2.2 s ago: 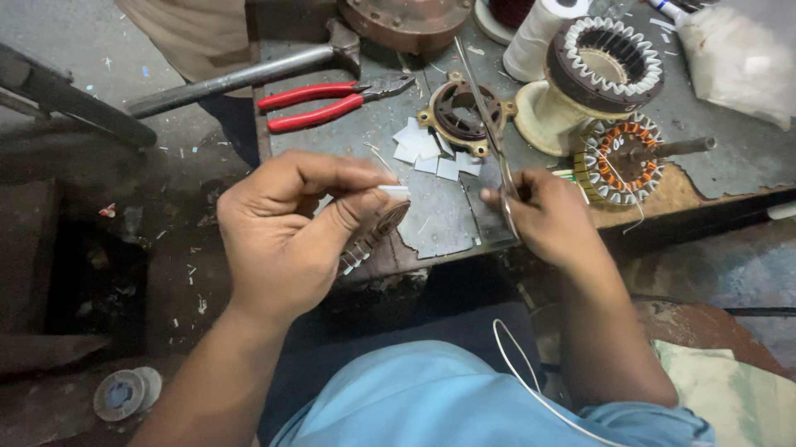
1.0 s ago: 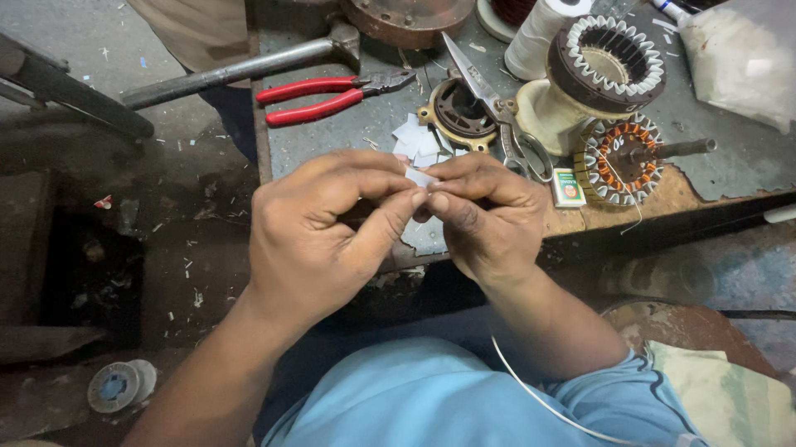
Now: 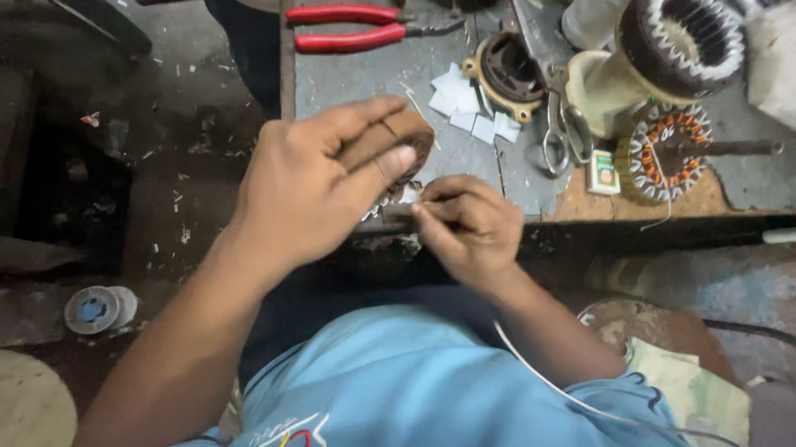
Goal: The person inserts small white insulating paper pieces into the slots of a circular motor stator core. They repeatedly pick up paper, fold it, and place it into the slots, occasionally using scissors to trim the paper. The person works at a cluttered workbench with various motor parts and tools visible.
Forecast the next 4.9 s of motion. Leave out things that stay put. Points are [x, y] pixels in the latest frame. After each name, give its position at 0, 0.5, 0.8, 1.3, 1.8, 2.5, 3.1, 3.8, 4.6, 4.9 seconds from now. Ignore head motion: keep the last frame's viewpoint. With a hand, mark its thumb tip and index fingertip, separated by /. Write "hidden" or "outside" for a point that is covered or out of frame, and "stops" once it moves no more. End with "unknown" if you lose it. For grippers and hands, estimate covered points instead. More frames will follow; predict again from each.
brown slotted stator core: [388, 159] [361, 172] [357, 170] [361, 155] [357, 183] hidden hidden [347, 171] [332, 178] [333, 178]
small white paper piece: [409, 195] [392, 198] [391, 204] hidden hidden hidden hidden hidden hidden hidden
small white paper piece: [506, 127] [506, 127] [506, 127] [506, 127] [503, 136] [495, 206] [500, 171] [445, 178] [353, 207] [356, 209]
left hand: [403, 157]/[401, 114] [381, 121]/[377, 101] [385, 120]/[376, 105] [393, 136]/[383, 112] [384, 176]/[389, 130] [429, 159]/[436, 99] [467, 183]/[473, 160] [391, 198]/[358, 100] [321, 114]/[342, 136] [321, 116]/[345, 130]
right hand: [420, 209]/[436, 216] [397, 198]/[414, 206] [398, 217]/[406, 199] [398, 198]/[432, 202] [498, 146]/[509, 126] [508, 227]/[514, 213] [502, 200]/[507, 174] [459, 190]/[471, 197] [367, 205]/[384, 216] [370, 206]/[385, 217]

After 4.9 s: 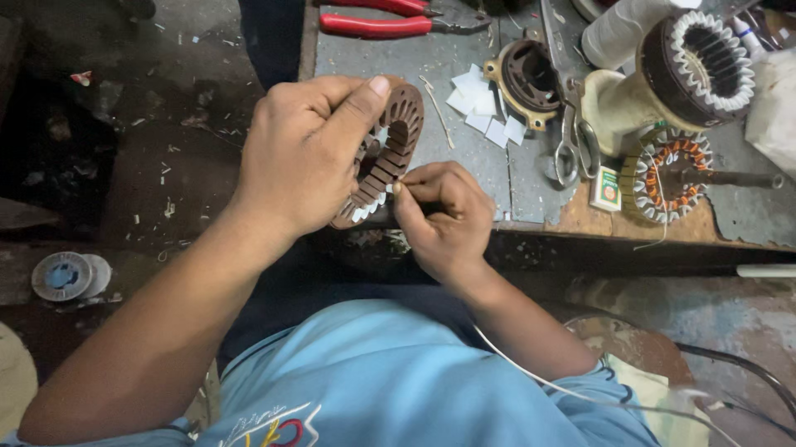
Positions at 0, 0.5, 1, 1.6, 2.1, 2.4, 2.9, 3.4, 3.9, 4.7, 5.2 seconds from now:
brown slotted stator core: [379, 153] [387, 159] [408, 158] [413, 158] [469, 121] [466, 121] [455, 125] [444, 130] [433, 134] [384, 122] [395, 114]
small white paper piece: [515, 130] [515, 130] [515, 130] [515, 130] [496, 144] [501, 153] [508, 166] [507, 172] [477, 159] [402, 174] [403, 181]
left hand: [376, 85]/[391, 104] [384, 92]/[390, 113] [412, 118]/[412, 121] [425, 141]/[415, 122] [478, 137]/[506, 73] [482, 143]/[504, 101] [496, 161]/[531, 133] [501, 177]/[508, 151] [466, 185]/[444, 75] [392, 89]/[378, 84] [434, 105]/[400, 106]
right hand: [397, 188]/[411, 201] [402, 209]/[413, 188] [398, 201]/[430, 197] [515, 148]/[523, 119] [489, 163]/[510, 135] [496, 167]/[518, 146] [520, 153]/[509, 138] [498, 196]/[507, 175] [493, 173]/[504, 181] [409, 178]/[418, 180] [407, 187]/[418, 170]

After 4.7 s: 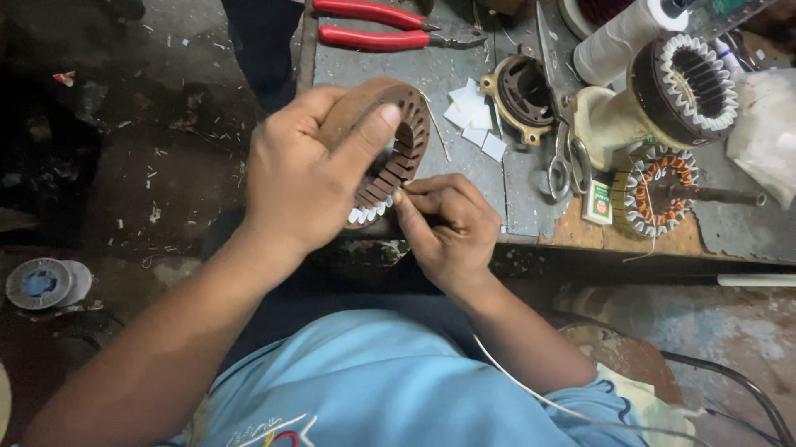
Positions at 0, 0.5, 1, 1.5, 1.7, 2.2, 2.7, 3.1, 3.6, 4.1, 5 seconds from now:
brown slotted stator core: [379, 149] [390, 148] [412, 250] [405, 255] [406, 254] [386, 207] [411, 170] [400, 172] [386, 173] stops
metal scissors: [561, 112] [561, 112] [561, 112] [561, 112] [561, 112] [561, 112] [561, 112] [561, 112] [561, 112] [557, 119] [534, 207]
small white paper piece: [494, 147] [494, 147] [494, 147] [494, 147] [494, 147] [494, 147] [494, 147] [471, 161] [506, 145] [486, 120] [550, 128]
left hand: [389, 114]/[375, 106] [432, 133]/[396, 131] [430, 288]/[399, 209] [425, 298]/[355, 203] [423, 298]/[355, 207] [432, 198]/[378, 124] [465, 160]/[460, 125] [469, 156]/[505, 135] [524, 144]/[546, 96] [488, 129]/[490, 107] [558, 143]/[560, 110]
right hand: [402, 199]/[412, 202] [401, 207]/[412, 190] [413, 238]/[468, 209] [400, 235]/[454, 208] [402, 232]/[463, 207] [483, 168]/[493, 134] [460, 203]/[494, 150] [468, 172]/[491, 153] [504, 167]/[483, 146] [538, 183]/[564, 166] [496, 291]/[533, 233]

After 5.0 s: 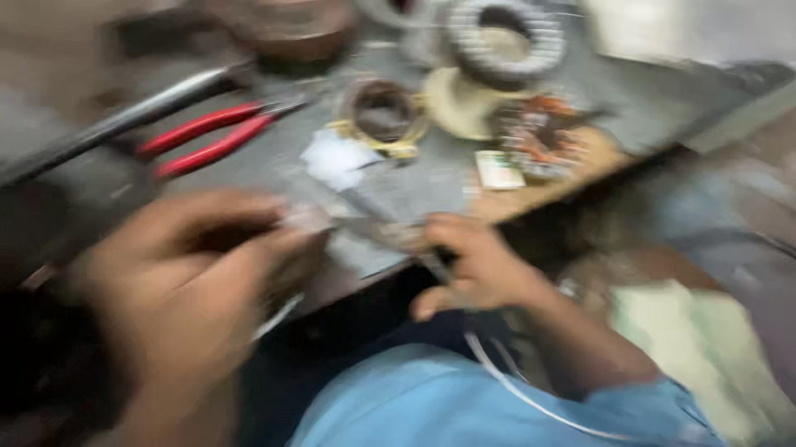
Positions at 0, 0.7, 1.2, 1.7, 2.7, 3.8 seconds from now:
metal scissors: [398, 236] [372, 255] [352, 250] [315, 305] [389, 126] [375, 117]
small white paper piece: [305, 220] [264, 245] [236, 262] [185, 319] [236, 282] [318, 266]
left hand: [321, 226]/[299, 204] [278, 277]/[270, 261] [246, 275]/[229, 243] [200, 298]/[194, 265] [217, 284]/[228, 263] [288, 297]/[282, 283]
right hand: [415, 329]/[416, 255] [374, 321]/[386, 267] [381, 327]/[392, 256] [374, 352]/[374, 279] [396, 173]/[410, 145] [349, 290]/[358, 279]

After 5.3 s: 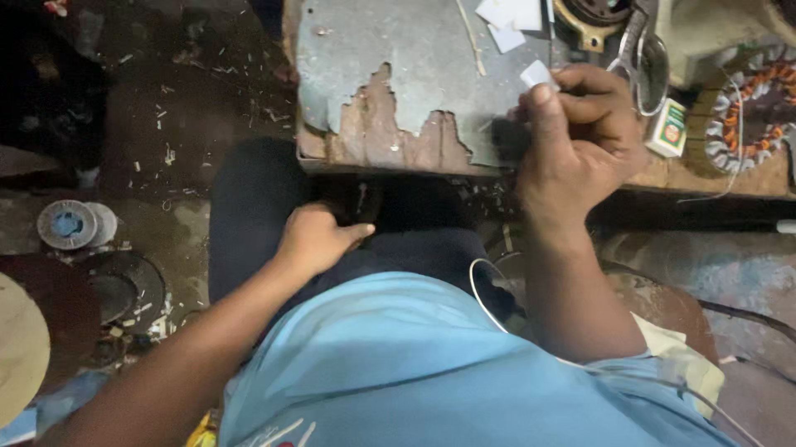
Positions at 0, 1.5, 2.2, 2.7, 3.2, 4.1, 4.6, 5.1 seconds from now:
brown slotted stator core: [354, 205] [403, 138] [400, 134] [408, 153] [483, 194] [461, 141] [456, 135] [452, 128]
small white paper piece: [537, 77] [452, 161] [437, 160] [428, 174] hidden hidden hidden hidden
small white paper piece: [507, 36] [507, 36] [507, 36] [507, 36] [507, 36] [502, 192] [562, 153] [555, 131]
left hand: [371, 234]/[340, 232] [405, 79]/[407, 122] [418, 65]/[432, 116] [447, 79]/[437, 152] [500, 252]/[463, 173] [489, 137]/[506, 94] [534, 165]/[555, 127] [538, 156]/[534, 147]
right hand: [541, 96]/[550, 117] [458, 172]/[485, 185] [435, 169]/[454, 173] [431, 184]/[449, 166] [471, 184]/[540, 133] [510, 217]/[516, 191] [596, 172]/[569, 145] [589, 154]/[605, 141]

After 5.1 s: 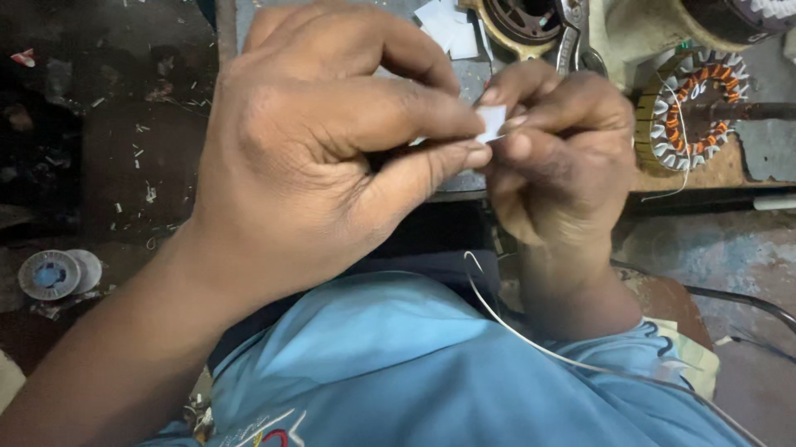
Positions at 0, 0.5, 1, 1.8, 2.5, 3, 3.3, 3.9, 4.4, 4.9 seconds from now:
brown slotted stator core: [375, 134] [370, 130] [318, 162] [324, 94] [329, 106] hidden hidden hidden [275, 86] [261, 86]
small white paper piece: [490, 123] [467, 121] [374, 169] hidden hidden hidden hidden hidden hidden hidden
small white paper piece: hidden hidden hidden hidden [428, 101] [447, 157] [454, 130] [431, 140] [370, 174] [354, 141]
left hand: [453, 153]/[447, 145] [417, 129]/[404, 94] [344, 57]/[337, 25] [347, 79]/[344, 39] [384, 90]/outside [417, 139]/[418, 106] [413, 155]/[414, 124] [400, 174]/[393, 148] [289, 105]/[265, 29] [291, 85]/[267, 10]
right hand: [514, 143]/[529, 128] [475, 140]/[496, 153] [379, 169]/[404, 180] [404, 146]/[421, 118] [442, 122]/[459, 101] [476, 131]/[456, 125] [486, 158]/[479, 130] [448, 163]/[466, 168] [378, 181]/[409, 194] [358, 139]/[384, 152]

